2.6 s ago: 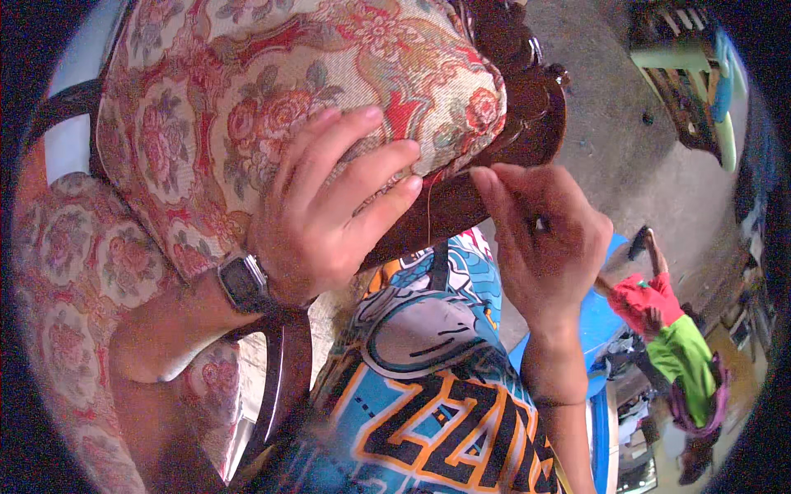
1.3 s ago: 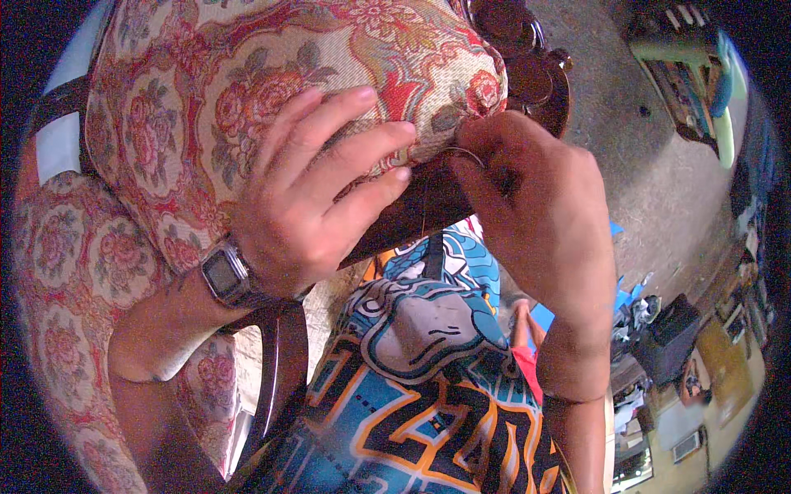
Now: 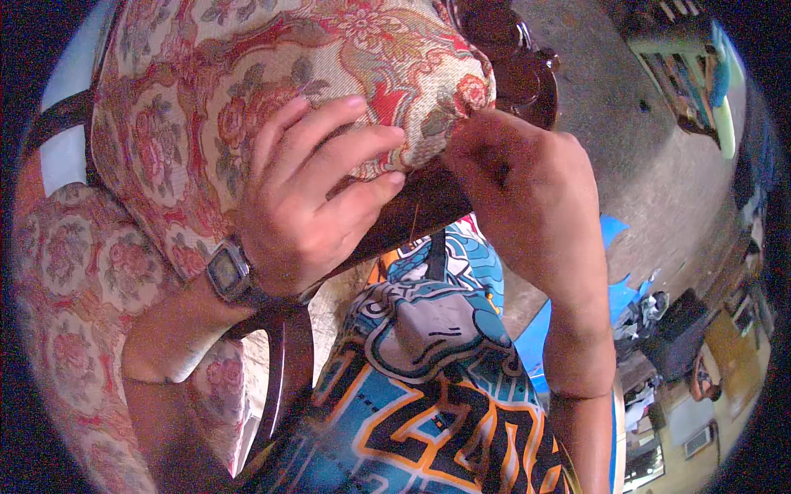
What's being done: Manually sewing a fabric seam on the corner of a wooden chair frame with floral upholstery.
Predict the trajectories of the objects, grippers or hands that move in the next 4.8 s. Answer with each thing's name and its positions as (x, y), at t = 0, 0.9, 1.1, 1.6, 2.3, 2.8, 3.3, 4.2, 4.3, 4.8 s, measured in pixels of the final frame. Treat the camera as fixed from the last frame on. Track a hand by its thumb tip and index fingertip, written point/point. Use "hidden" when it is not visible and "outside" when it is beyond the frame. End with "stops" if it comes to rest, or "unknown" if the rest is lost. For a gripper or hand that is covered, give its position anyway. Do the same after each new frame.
curved metal needle: (447, 153) (460, 164) hidden hidden hidden hidden hidden hidden hidden hidden
orange sewing thread: (414, 216) (451, 176) (504, 195) (465, 300) (335, 168) (323, 170) (350, 168) (386, 171) (392, 170) (421, 178)
left hand: (366, 197)/(376, 186) (395, 292)/(389, 273) (488, 386)/(504, 363) (397, 281)/(451, 285) (386, 146)/(420, 95) (346, 162)/(427, 115) (402, 110)/(452, 37) (379, 162)/(423, 83) (382, 158)/(428, 82) (383, 162)/(440, 94)
right hand: (470, 154)/(474, 148) (500, 194)/(535, 138) (444, 368)/(459, 344) (636, 349)/(626, 360) (509, 355)/(508, 361) (487, 379)/(488, 384) (497, 378)/(497, 383) (526, 367)/(525, 372) (531, 368)/(530, 376) (597, 316)/(596, 319)

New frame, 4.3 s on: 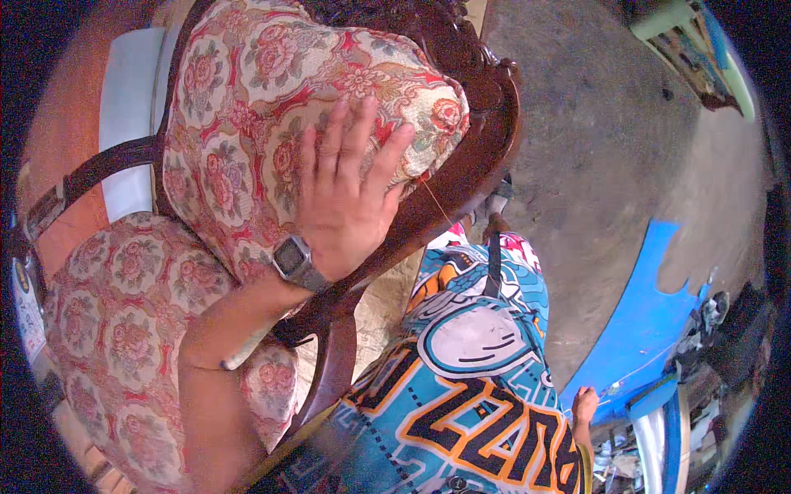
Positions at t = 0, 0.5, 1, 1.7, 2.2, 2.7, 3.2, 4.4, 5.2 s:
curved metal needle: hidden hidden (454, 176) (442, 202) (441, 202) (427, 236) (424, 220) (427, 197) (426, 192)
orange sewing thread: (439, 207) (463, 210) (430, 218) (427, 251) (428, 252) (409, 270) (414, 268) (421, 255) (425, 250)
left hand: (394, 187)/(407, 125) (394, 190)/(422, 132) (402, 229)/(424, 174) (381, 244)/(410, 197) (383, 244)/(411, 198) (380, 256)/(405, 212) (367, 252)/(392, 203) (384, 242)/(399, 204) (370, 188)/(363, 152)
right hand: (586, 387)/(586, 395) (644, 320)/(644, 324) (460, 180)/(469, 182) (446, 215)/(453, 215) (446, 211)/(451, 213) (431, 247)/(426, 214) (439, 230)/(429, 227) (438, 205)/(434, 205) (436, 194)/(446, 196)

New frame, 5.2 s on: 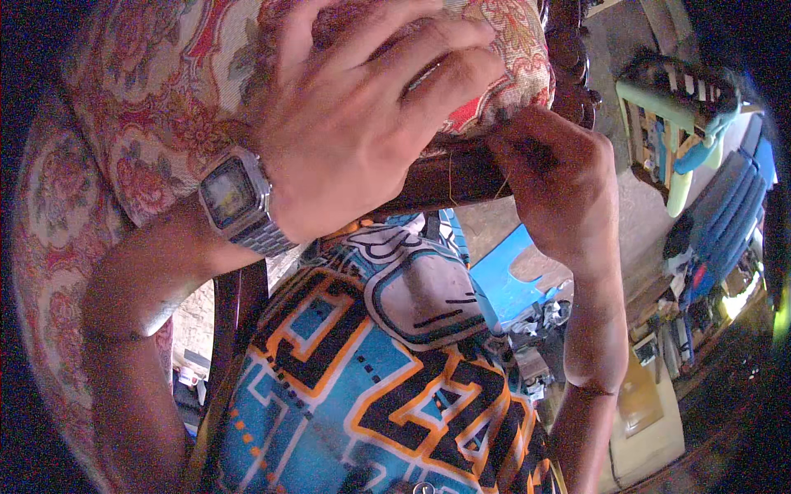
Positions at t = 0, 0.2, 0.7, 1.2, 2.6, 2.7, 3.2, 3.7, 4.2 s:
curved metal needle: (489, 131) (491, 136) (484, 151) hidden (510, 152) (507, 153) (498, 151) (510, 143) (497, 153)
orange sewing thread: (452, 191) (453, 187) (470, 205) (456, 196) (453, 180) (445, 182) (451, 186) (448, 174) (444, 162)
left hand: (458, 95)/(492, 53) (446, 108)/(474, 67) (438, 122)/(470, 79) (442, 123)/(475, 77) (431, 126)/(472, 79) (432, 126)/(473, 81) (430, 130)/(474, 86) (427, 134)/(471, 87) (422, 136)/(470, 90)
right hand: (502, 142)/(513, 152) (499, 143)/(513, 157) (498, 160)/(506, 165) (482, 148)/(497, 141) (515, 168)/(519, 166) (512, 168)/(515, 166) (499, 158)/(505, 156) (508, 159)/(510, 155) (502, 165)/(503, 167)

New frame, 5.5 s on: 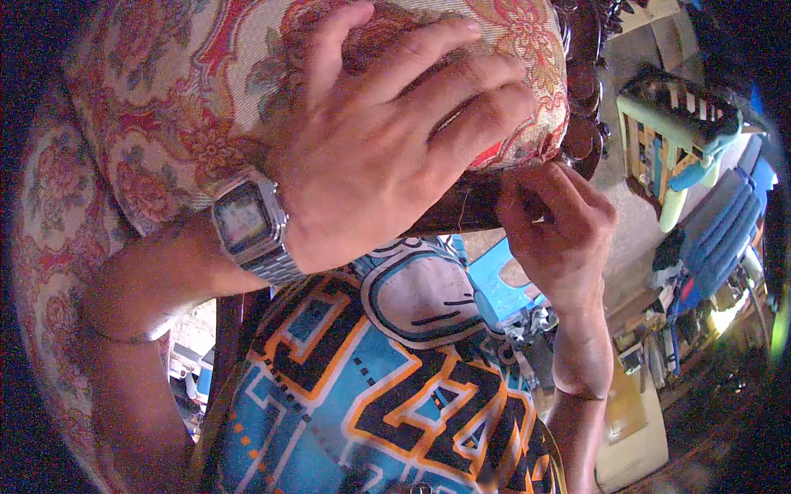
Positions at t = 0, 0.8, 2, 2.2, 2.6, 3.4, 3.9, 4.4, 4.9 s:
curved metal needle: (509, 169) (514, 165) (525, 156) (511, 159) (524, 156) (541, 115) hidden hidden hidden
orange sewing thread: (465, 210) (544, 218) (498, 206) (466, 216) (477, 188) (495, 171) (530, 164) (503, 117) (487, 237)
left hand: (437, 144)/(497, 104) (434, 143)/(500, 102) (421, 138)/(495, 98) (420, 138)/(497, 98) (418, 130)/(497, 108) (451, 124)/(455, 113) (477, 325)/(485, 314) (580, 369)/(604, 357) (410, 133)/(353, 124)
right hand: (512, 184)/(511, 183) (514, 178)/(516, 181) (514, 166)/(524, 162) (513, 168)/(515, 161) (517, 172)/(522, 160) (552, 136)/(564, 123) (547, 287)/(563, 276) (599, 383)/(592, 382) (603, 293)/(599, 292)

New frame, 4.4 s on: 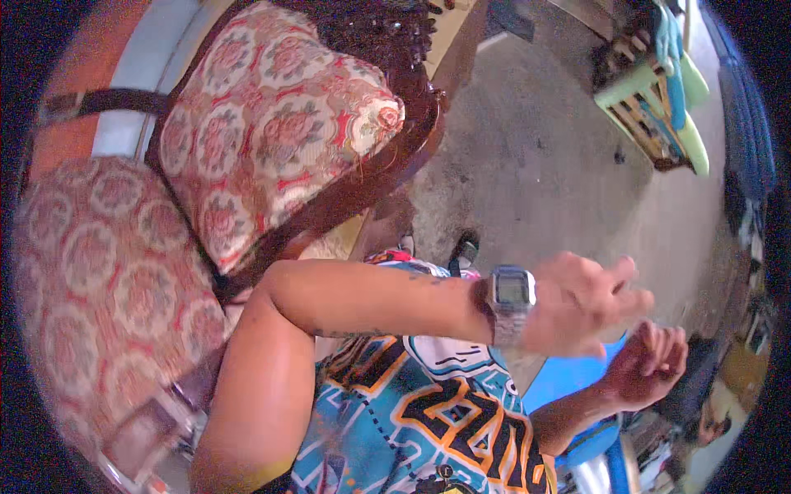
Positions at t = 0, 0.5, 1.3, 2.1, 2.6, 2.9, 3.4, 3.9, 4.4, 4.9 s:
orange sewing thread: (377, 167) (425, 249) (323, 217) (323, 210) (312, 198) (302, 200) (313, 222) (308, 223) (320, 222) (356, 211)
left hand: (603, 335)/(626, 303) (322, 197)/(305, 207) (294, 233)/(290, 265) (296, 219)/(302, 234) (270, 218)/(277, 222) (258, 224)/(255, 221) (280, 243)/(269, 268) (273, 251)/(261, 272) (281, 305)/(270, 303) (223, 402)/(218, 396)
right hand: (677, 353)/(667, 358) (647, 266)/(643, 269) (409, 110)/(424, 110) (388, 139)/(387, 123) (383, 140)/(362, 127) (380, 144)/(367, 129) (348, 104)/(374, 101) (323, 118)/(325, 103) (323, 338)/(334, 329) (364, 395)/(376, 379)

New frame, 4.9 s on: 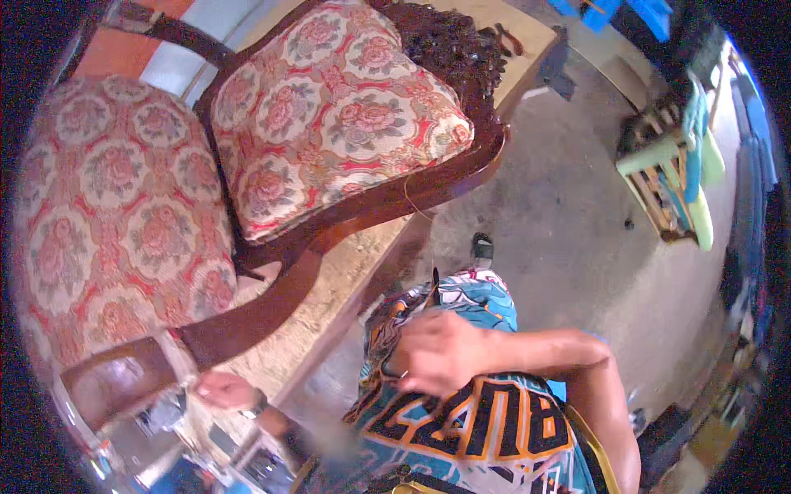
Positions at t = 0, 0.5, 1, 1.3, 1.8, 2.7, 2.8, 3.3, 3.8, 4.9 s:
curved metal needle: hidden (551, 301) hidden hidden hidden hidden hidden hidden hidden (376, 102)
orange sewing thread: (413, 203) (359, 215) hidden hidden hidden hidden hidden hidden hidden hidden
left hand: (208, 374)/(203, 367) (177, 329)/(177, 320) (205, 308)/(205, 302) (231, 315)/(229, 310) (284, 339)/(280, 331) (397, 98)/(385, 89) (403, 99)/(391, 90) (395, 104)/(391, 106) (382, 96)/(405, 120) (441, 56)/(424, 73)
right hand: (396, 384)/(411, 368) (553, 305)/(538, 318) (548, 285)/(537, 282) (533, 250)/(529, 244) (580, 298)/(567, 303) (744, 194)/(744, 200) unknown

